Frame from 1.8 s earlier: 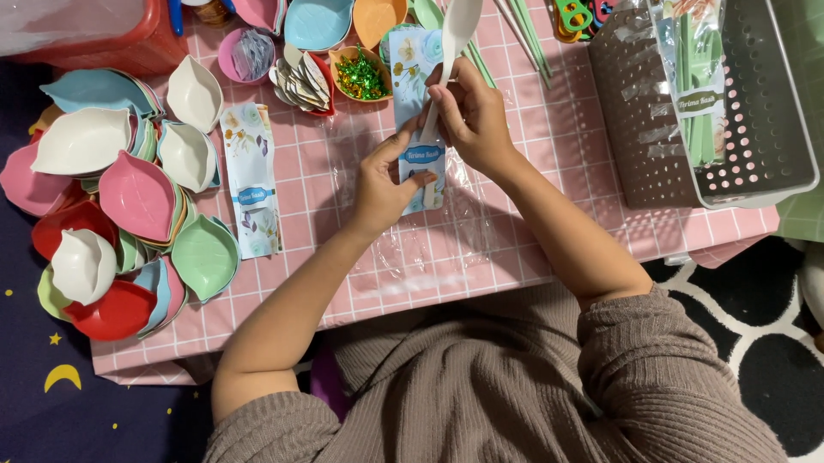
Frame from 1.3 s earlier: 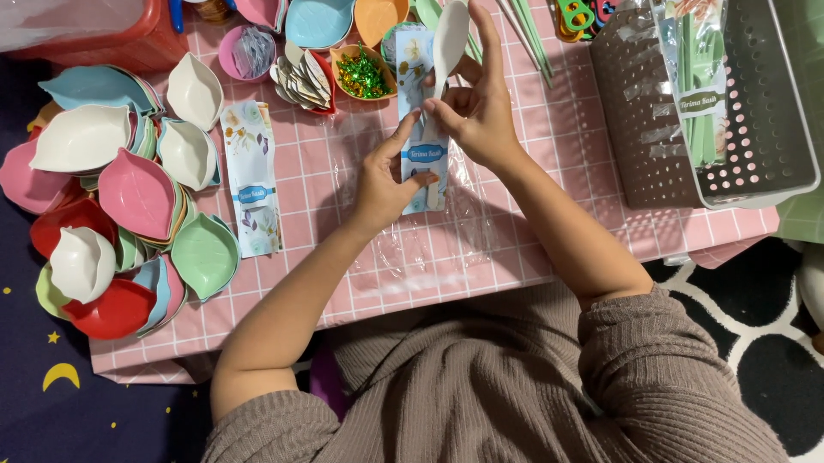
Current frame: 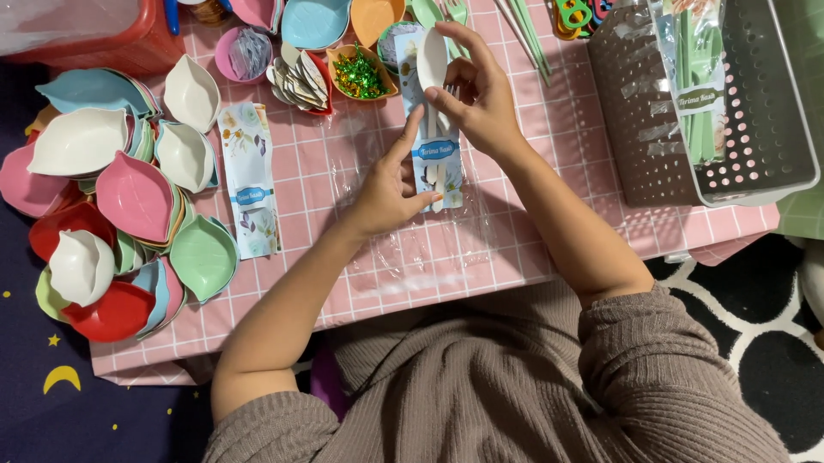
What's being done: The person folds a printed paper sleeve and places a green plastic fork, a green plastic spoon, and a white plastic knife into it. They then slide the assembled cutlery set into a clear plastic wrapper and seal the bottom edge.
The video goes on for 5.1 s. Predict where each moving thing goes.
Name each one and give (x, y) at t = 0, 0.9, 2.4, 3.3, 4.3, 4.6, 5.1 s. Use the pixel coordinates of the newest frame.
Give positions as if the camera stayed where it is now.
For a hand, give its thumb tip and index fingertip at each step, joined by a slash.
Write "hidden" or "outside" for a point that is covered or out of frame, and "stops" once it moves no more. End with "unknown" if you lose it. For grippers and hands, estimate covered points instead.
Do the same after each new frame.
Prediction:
blue floral paper sleeve: (430, 121) (418, 126) (354, 86) (356, 83) (346, 92) (350, 93) (370, 77)
white plastic spoon: (431, 109) (418, 116) (352, 86) (355, 97) (354, 110) (359, 109) (371, 82)
white plastic fork: (443, 135) (435, 136) (378, 99) (375, 94) (361, 112) (364, 112) (377, 84)
left hand: (441, 198)/(418, 105) (429, 186)/(399, 95) (378, 122)/(322, 79) (367, 120)/(311, 82) (330, 106)/(322, 85) (345, 109)/(320, 82) (388, 128)/(339, 71)
right hand: (424, 90)/(440, 29) (415, 105)/(425, 55) (399, 143)/(389, 124) (394, 143)/(378, 115) (393, 151)/(375, 127) (393, 147)/(376, 120) (396, 135)/(388, 100)

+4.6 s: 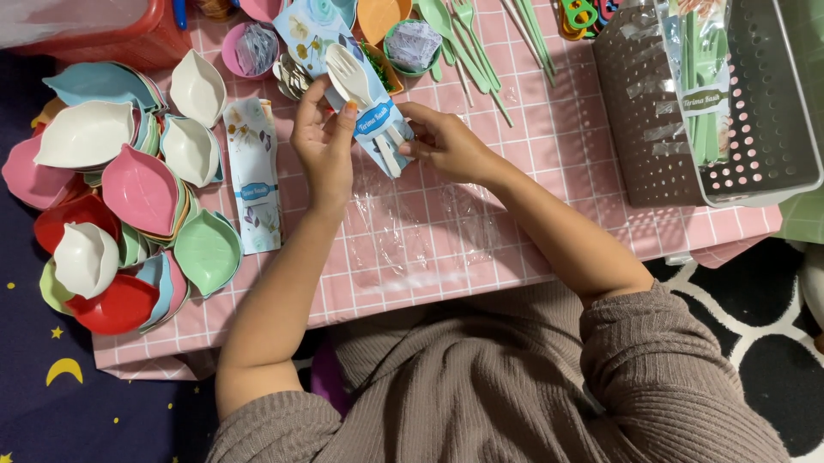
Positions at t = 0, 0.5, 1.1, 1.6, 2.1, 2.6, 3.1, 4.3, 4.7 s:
blue floral paper sleeve: (355, 90) (376, 75) (374, 79) (381, 75) (383, 77) (426, 86) (432, 91) (426, 90) (389, 79)
white plastic spoon: (364, 107) (377, 80) (378, 84) (383, 88) (384, 85) (422, 108) (432, 109) (429, 113) (396, 95)
white plastic fork: (369, 109) (382, 81) (382, 85) (386, 88) (388, 87) (427, 110) (437, 112) (438, 117) (401, 98)
left hand: (351, 106)/(326, 79) (393, 126)/(346, 68) (395, 128)/(350, 70) (396, 130)/(358, 80) (395, 130)/(361, 82) (417, 147)/(406, 104) (422, 156)/(398, 101) (426, 154)/(426, 144) (399, 137)/(397, 118)
right hand: (398, 145)/(381, 118) (401, 133)/(393, 98) (398, 139)/(390, 110) (402, 128)/(385, 122) (398, 138)/(384, 119) (454, 76)/(472, 31) (441, 78)/(452, 76) (436, 84)/(439, 76) (496, 33)/(494, 28)

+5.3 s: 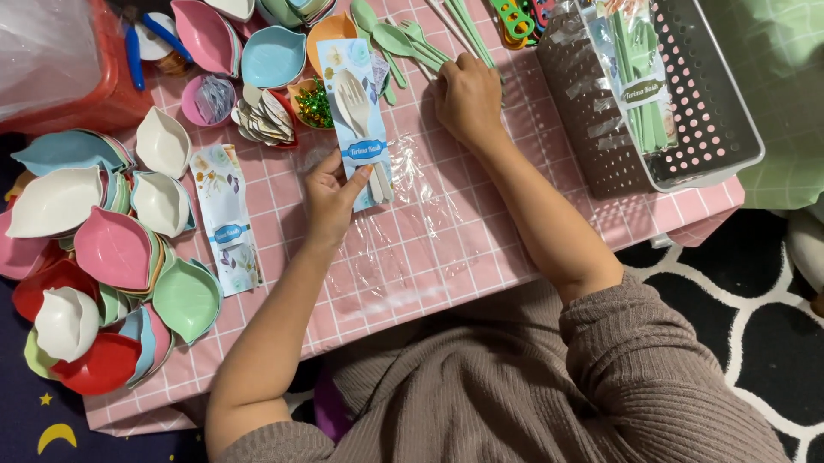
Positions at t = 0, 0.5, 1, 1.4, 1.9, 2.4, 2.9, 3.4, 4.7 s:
blue floral paper sleeve: (355, 123) (358, 127) (370, 129) (391, 135) stops
white plastic spoon: (360, 131) (363, 136) (373, 140) (392, 148) (396, 144) stops
white plastic fork: (366, 134) (369, 137) (378, 141) (397, 150) (403, 148) stops
white chopstick: (451, 26) (453, 30) (462, 40) hidden (429, 144) (428, 144) (418, 148) (411, 144) (378, 92)
green plastic spoon: (411, 50) (429, 51) (429, 58) stops
left hand: (367, 167)/(366, 149) (371, 170)/(365, 149) (375, 174)/(374, 157) (386, 183)/(390, 168) (387, 178)/(391, 159) (393, 187)/(398, 161) (398, 189)/(393, 158) (400, 194)/(391, 160) (398, 194)/(386, 151)
right hand: (444, 77)/(446, 81) (475, 86)/(473, 76) (456, 75)/(460, 76) (415, 86)/(402, 75) (393, 98)/(407, 99) (398, 91)/(412, 95) (398, 93)/(410, 97) (396, 95)/(410, 101) (435, 61)/(436, 66)

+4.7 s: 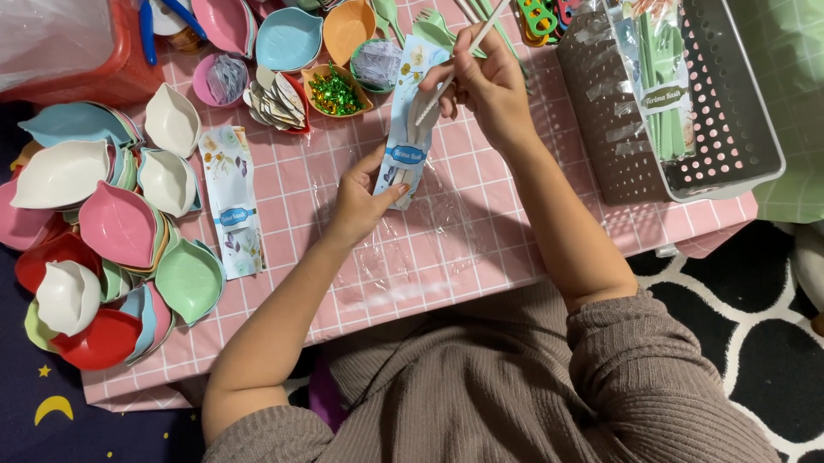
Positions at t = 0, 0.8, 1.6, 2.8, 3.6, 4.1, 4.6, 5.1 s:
blue floral paper sleeve: (411, 123) (421, 130) (422, 132) (413, 128) (397, 117) (388, 114) (404, 118) (406, 120)
white plastic spoon: (413, 138) (424, 142) (426, 141) (418, 133) (402, 125) (395, 122) (407, 128) (411, 129)
white plastic fork: (420, 140) (428, 145) (429, 145) (422, 139) (404, 130) (397, 126) (411, 132) (415, 132)
white chopstick: (461, 62) (469, 54) (443, 77) (407, 125) (394, 113) (384, 110) (402, 118) (404, 120)
white chopstick: (483, 28) (483, 28) (483, 28) (483, 28) (483, 28) (472, 22) (488, 19) (505, 10)
green plastic fork: (442, 27) (442, 27) (442, 27) (442, 27) (442, 27) (442, 27) (463, 32) (460, 36)
left hand: (409, 186)/(399, 141) (414, 192)/(403, 140) (416, 195)/(406, 142) (411, 188)/(397, 136) (401, 179)/(382, 133) (396, 175)/(376, 130) (403, 182)/(384, 133) (406, 183)/(388, 132)
right hand: (458, 51)/(458, 57) (457, 58)/outside (452, 50)/(460, 12) (406, 94)/(408, 61) (493, 36)/(481, 30) (497, 49)/(493, 53) (507, 58)/(495, 53) (510, 31)/(512, 25)

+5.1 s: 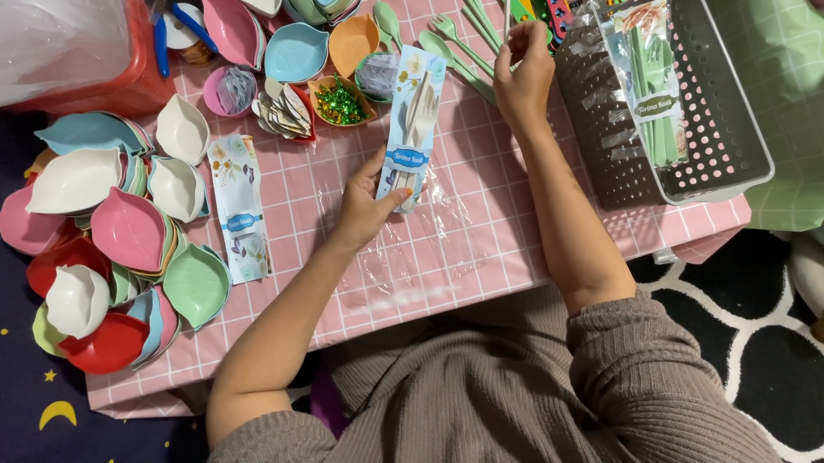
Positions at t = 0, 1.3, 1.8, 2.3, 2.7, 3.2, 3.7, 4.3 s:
blue floral paper sleeve: (411, 130) (431, 148) (424, 142) (418, 140) (414, 139) (410, 137) stops
white plastic spoon: (415, 139) (434, 153) (428, 148) (422, 145) (419, 143) (416, 141) stops
white plastic fork: (418, 141) (437, 157) (432, 152) (426, 149) (423, 147) (420, 145) stops
white chopstick: (408, 130) (425, 149) (419, 144) (412, 144) (408, 143) (403, 140) stops
white chopstick: (506, 26) (476, 52) (449, 71) (429, 100) (418, 111) (411, 119) (409, 134) (409, 134)
left hand: (410, 190)/(393, 142) (419, 205)/(413, 156) (417, 200)/(405, 150) (415, 198)/(402, 150) (414, 195)/(400, 147) stops
right hand: (509, 46)/(511, 40) (449, 80)/outside (426, 94)/(484, 10) (417, 95)/(451, 38) (409, 106)/(437, 50) (408, 109)/(425, 46) (412, 103)/(417, 66) (412, 102)/(418, 68)

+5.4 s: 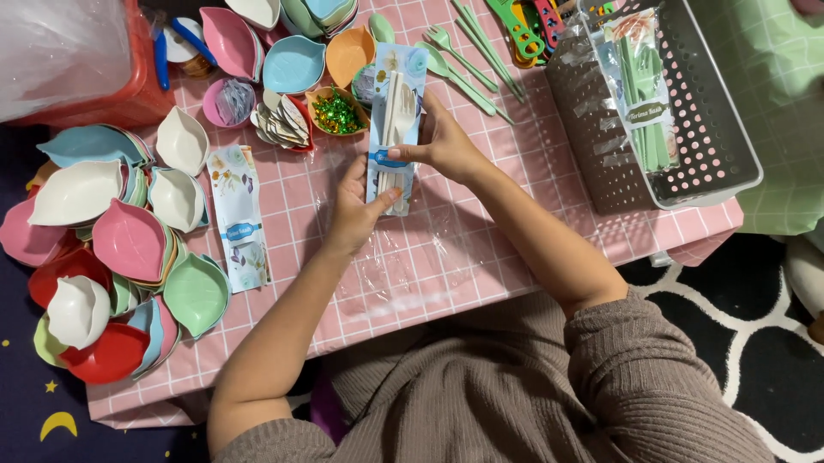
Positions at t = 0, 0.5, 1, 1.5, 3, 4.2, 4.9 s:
blue floral paper sleeve: (394, 129) (400, 123) (412, 112) (409, 115) (460, 103) (438, 160) (489, 49)
white plastic spoon: (398, 136) (405, 132) (417, 120) (415, 123) (470, 112) (450, 160) (491, 57)
white plastic fork: (402, 139) (409, 134) (421, 122) (419, 126) (474, 111) (454, 158) (494, 60)
white chopstick: (388, 135) (393, 128) (404, 116) (402, 122) (464, 116) (447, 172) (487, 56)
white chopstick: (393, 135) (398, 129) (410, 117) (408, 123) (468, 115) (450, 168) (491, 57)
clear plastic wrapper: (397, 240) (397, 240) (397, 240) (397, 240) (395, 214) (383, 229) (400, 228)
left hand: (403, 190)/(386, 154) (404, 194)/(389, 151) (409, 200)/(402, 149) (410, 202)/(402, 155) (389, 129)/(378, 115) (370, 134)/(332, 120) (415, 168)/(385, 139)
right hand: (386, 156)/(395, 86) (393, 145)/(405, 80) (403, 131)/(417, 69) (400, 137)/(412, 74) (464, 127)/(459, 103) (458, 180)/(435, 162) (494, 51)/(497, 35)

